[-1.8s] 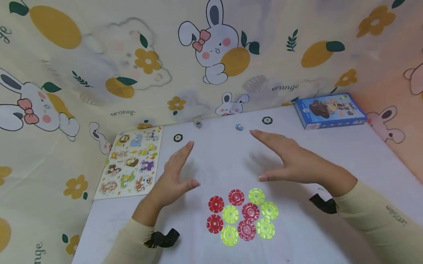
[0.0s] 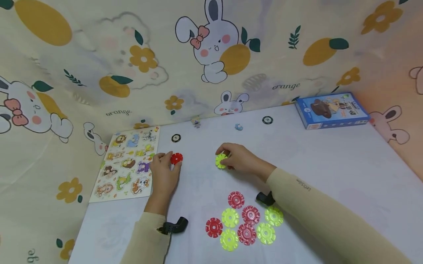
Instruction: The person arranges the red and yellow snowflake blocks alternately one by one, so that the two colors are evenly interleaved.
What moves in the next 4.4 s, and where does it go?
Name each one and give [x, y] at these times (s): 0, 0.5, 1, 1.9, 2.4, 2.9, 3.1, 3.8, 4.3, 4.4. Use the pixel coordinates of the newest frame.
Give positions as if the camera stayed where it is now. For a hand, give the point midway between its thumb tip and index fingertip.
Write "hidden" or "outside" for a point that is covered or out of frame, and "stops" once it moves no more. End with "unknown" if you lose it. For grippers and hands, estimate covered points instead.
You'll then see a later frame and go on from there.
yellow snowflake block: [221, 161] [210, 155] [193, 153] [191, 153] stops
red snowflake block: [236, 200] [236, 200] [236, 200] [236, 200] [236, 200] [236, 200] [236, 200] [236, 199] [232, 179] [227, 169]
left hand: [181, 157] [188, 165] [187, 164] [188, 164] [199, 165] [197, 166] unknown
right hand: [223, 158] [215, 163] [200, 161] unknown

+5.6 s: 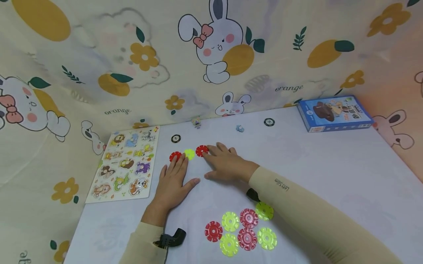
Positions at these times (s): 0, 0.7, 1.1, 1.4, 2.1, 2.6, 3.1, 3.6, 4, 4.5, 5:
yellow snowflake block: [264, 210] [264, 210] [264, 210] [264, 210] [264, 210] [264, 210] [259, 196] [232, 163] [220, 153] [216, 151] [214, 150]
right hand: [208, 165] [204, 167] [203, 165] [209, 160] [260, 185] [266, 211] [259, 192] [238, 160] [226, 153] [220, 163] [218, 165]

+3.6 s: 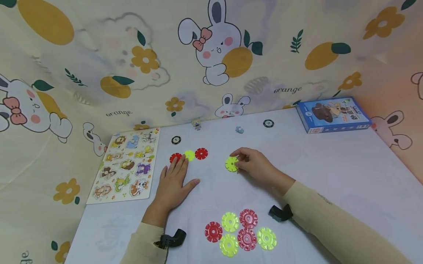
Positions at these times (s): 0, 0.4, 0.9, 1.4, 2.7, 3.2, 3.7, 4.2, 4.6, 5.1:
yellow snowflake block: [232, 164] [220, 154] [215, 152] stops
red snowflake block: [249, 219] [249, 219] [249, 219] [249, 219] [249, 219] [247, 202] [237, 155] [232, 149] [228, 147] [227, 148]
right hand: [237, 160] [226, 154] [220, 164] [217, 165] [251, 216] [249, 199] [242, 152] [236, 158] [230, 159] [227, 160]

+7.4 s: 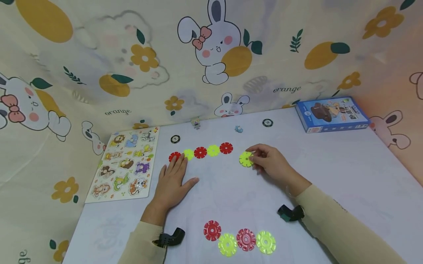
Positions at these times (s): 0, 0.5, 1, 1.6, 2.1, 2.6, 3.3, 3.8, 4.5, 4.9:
yellow snowflake block: [247, 159] [246, 144] [243, 144] [239, 144] stops
red snowflake block: [212, 230] [212, 230] [212, 230] [212, 230] [212, 230] [212, 230] [212, 230] [212, 231] [240, 177] [258, 146]
right hand: [252, 155] [251, 152] [243, 155] [241, 157] [239, 157] [239, 161] [221, 196] [215, 228] [244, 172] [266, 148]

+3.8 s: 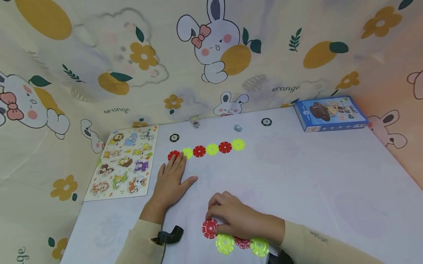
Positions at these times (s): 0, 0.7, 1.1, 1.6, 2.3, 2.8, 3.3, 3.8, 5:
red snowflake block: [210, 229] [239, 176] [256, 145] [252, 141] stops
yellow snowflake block: [225, 244] [225, 244] [225, 244] [225, 244] [225, 244] [225, 244] [225, 244] [224, 245] [271, 143]
right hand: [213, 226] [242, 170] [265, 146] [254, 156] [253, 155] [251, 152] [236, 205] [227, 240] [275, 140]

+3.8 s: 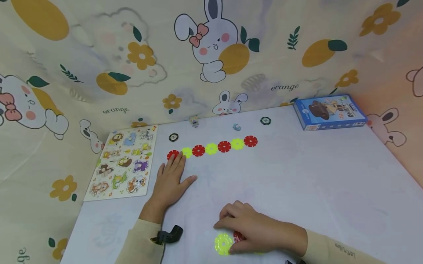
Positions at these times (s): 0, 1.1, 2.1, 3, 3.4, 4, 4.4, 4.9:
yellow snowflake block: [223, 244] [270, 142] [264, 138] stops
red snowflake block: [239, 237] [239, 237] [239, 237] [239, 237] [239, 237] [235, 209] [249, 162] [281, 137]
right hand: [226, 239] [274, 139] [266, 148] [238, 185] [241, 232] [237, 208] [255, 159] [288, 138]

